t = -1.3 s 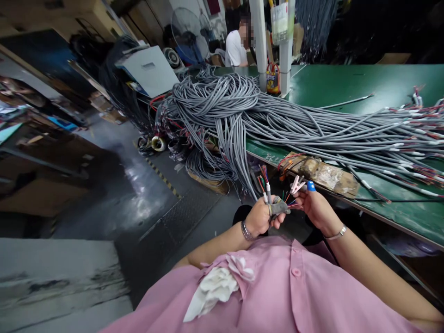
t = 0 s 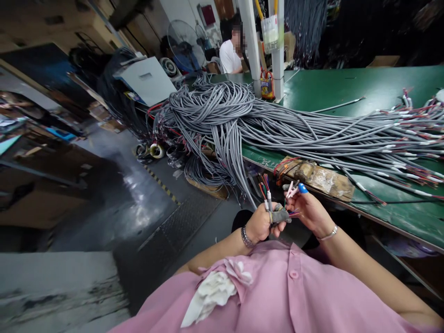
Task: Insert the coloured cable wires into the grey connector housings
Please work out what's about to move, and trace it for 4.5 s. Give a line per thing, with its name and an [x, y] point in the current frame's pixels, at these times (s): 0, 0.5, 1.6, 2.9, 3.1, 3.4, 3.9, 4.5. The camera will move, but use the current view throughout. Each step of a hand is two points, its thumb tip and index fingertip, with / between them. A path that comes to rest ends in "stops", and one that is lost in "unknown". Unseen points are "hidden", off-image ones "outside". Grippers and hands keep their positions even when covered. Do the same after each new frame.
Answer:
left hand: [288, 214]/[285, 220] [288, 207]/[287, 213] [287, 206]/[284, 214] [285, 206]/[284, 212] [285, 207]/[282, 215] [283, 209]/[281, 217] [284, 203]/[283, 211] [282, 209]/[280, 217]

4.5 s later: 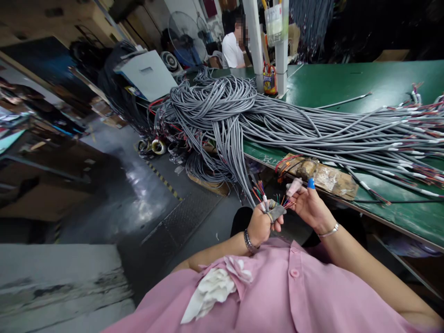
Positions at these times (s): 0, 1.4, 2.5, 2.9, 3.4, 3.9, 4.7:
right hand: [310, 181]/[293, 190] [289, 211]/[288, 211] [281, 205]/[283, 209] [300, 195]/[292, 201] [287, 208]/[288, 210] [298, 186]/[291, 194] [310, 180]/[292, 188]

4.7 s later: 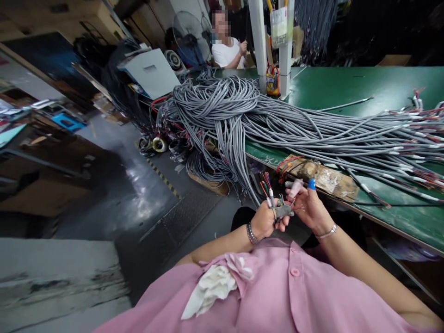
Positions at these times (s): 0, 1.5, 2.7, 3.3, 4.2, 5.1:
right hand: [311, 181]/[294, 188] [305, 184]/[294, 189] [301, 183]/[296, 185] [302, 183]/[296, 186] [303, 183]/[295, 187] [306, 183]/[297, 188]

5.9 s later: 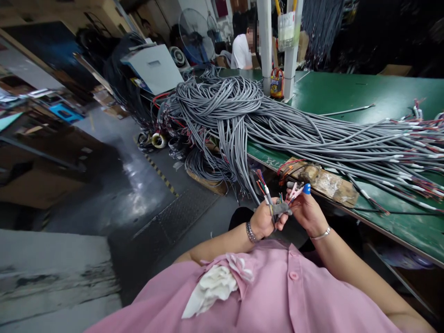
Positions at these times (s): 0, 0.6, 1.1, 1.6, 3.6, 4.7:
grey cable with coloured wires: [267, 193] [269, 196] [270, 206] [269, 208] [272, 202] [269, 208]
flat grey connector piece: [280, 208] [281, 209] [281, 215] [280, 218] [282, 212] [278, 218]
left hand: [286, 205]/[287, 212] [288, 206]/[286, 212] [288, 210]/[285, 220] [288, 213]/[285, 223] [290, 209]/[285, 216] [286, 216]/[283, 222]
right hand: [306, 186]/[293, 189] [309, 185]/[295, 189] [299, 206]/[294, 207] [292, 210]/[291, 209] unknown

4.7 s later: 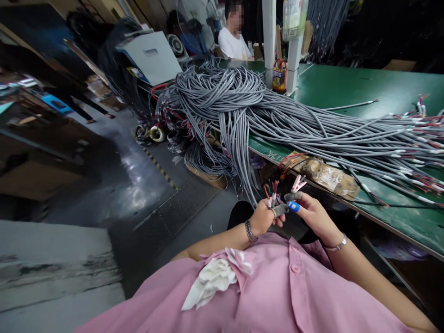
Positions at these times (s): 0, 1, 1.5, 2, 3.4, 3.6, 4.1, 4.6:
grey cable with coloured wires: [271, 200] [264, 194] [267, 187] [276, 188] [272, 191] [269, 192] [272, 190] [268, 195]
flat grey connector piece: [280, 210] [274, 204] [280, 201] [286, 203] [283, 203] [281, 204] [283, 201] [279, 204]
left hand: [288, 207]/[285, 214] [280, 198]/[278, 206] [288, 197]/[286, 203] [295, 199]/[291, 205] [291, 200]/[288, 207] [288, 199]/[286, 207] [289, 195]/[287, 203] [286, 197]/[285, 207]
right hand: [291, 205]/[288, 203] [287, 201]/[289, 205] [309, 180]/[297, 188] unknown

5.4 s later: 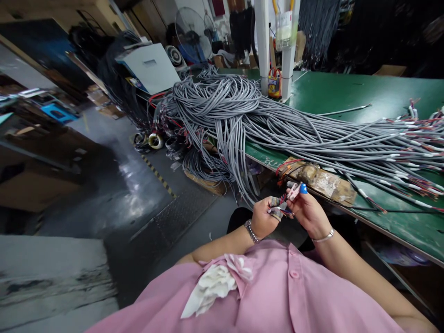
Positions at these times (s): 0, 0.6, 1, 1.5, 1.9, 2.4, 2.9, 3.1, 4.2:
grey cable with coloured wires: [273, 202] [263, 207] [271, 212] [277, 224] [272, 226] [254, 216] [269, 217] [273, 217] [265, 210]
flat grey connector piece: [273, 213] [271, 214] [281, 214] [285, 233] [279, 236] [266, 222] [279, 224] [281, 225] [275, 217]
right hand: [302, 186]/[294, 188] [310, 193]/[300, 198] [316, 205]/[309, 205] [296, 232]/[293, 219] [282, 226]/[280, 220] [284, 221]/[284, 221] [286, 212]/[286, 213] [282, 213]/[284, 214] [286, 212]/[287, 214]

